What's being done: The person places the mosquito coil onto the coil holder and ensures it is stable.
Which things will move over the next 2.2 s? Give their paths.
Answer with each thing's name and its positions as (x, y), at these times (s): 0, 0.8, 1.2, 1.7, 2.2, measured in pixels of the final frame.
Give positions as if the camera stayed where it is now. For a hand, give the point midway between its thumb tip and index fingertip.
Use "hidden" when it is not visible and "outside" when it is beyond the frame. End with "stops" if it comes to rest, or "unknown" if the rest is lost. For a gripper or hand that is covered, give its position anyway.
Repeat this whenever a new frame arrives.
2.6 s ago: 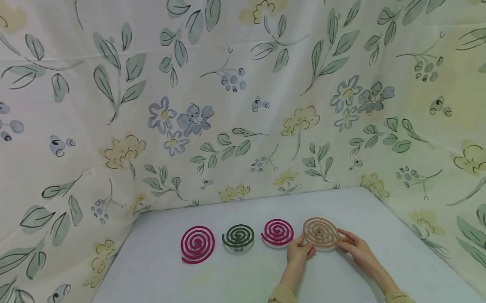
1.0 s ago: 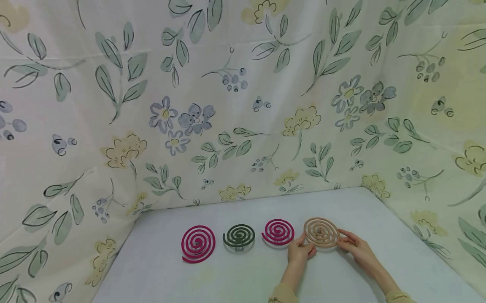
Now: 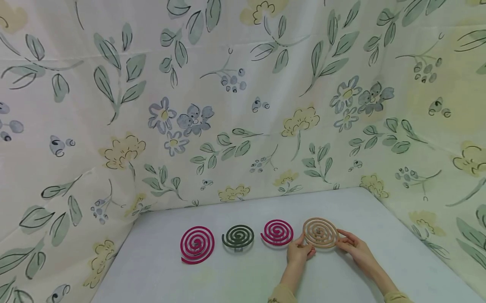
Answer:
left hand: (310, 241) (310, 240) (310, 241) (310, 244) (311, 251)

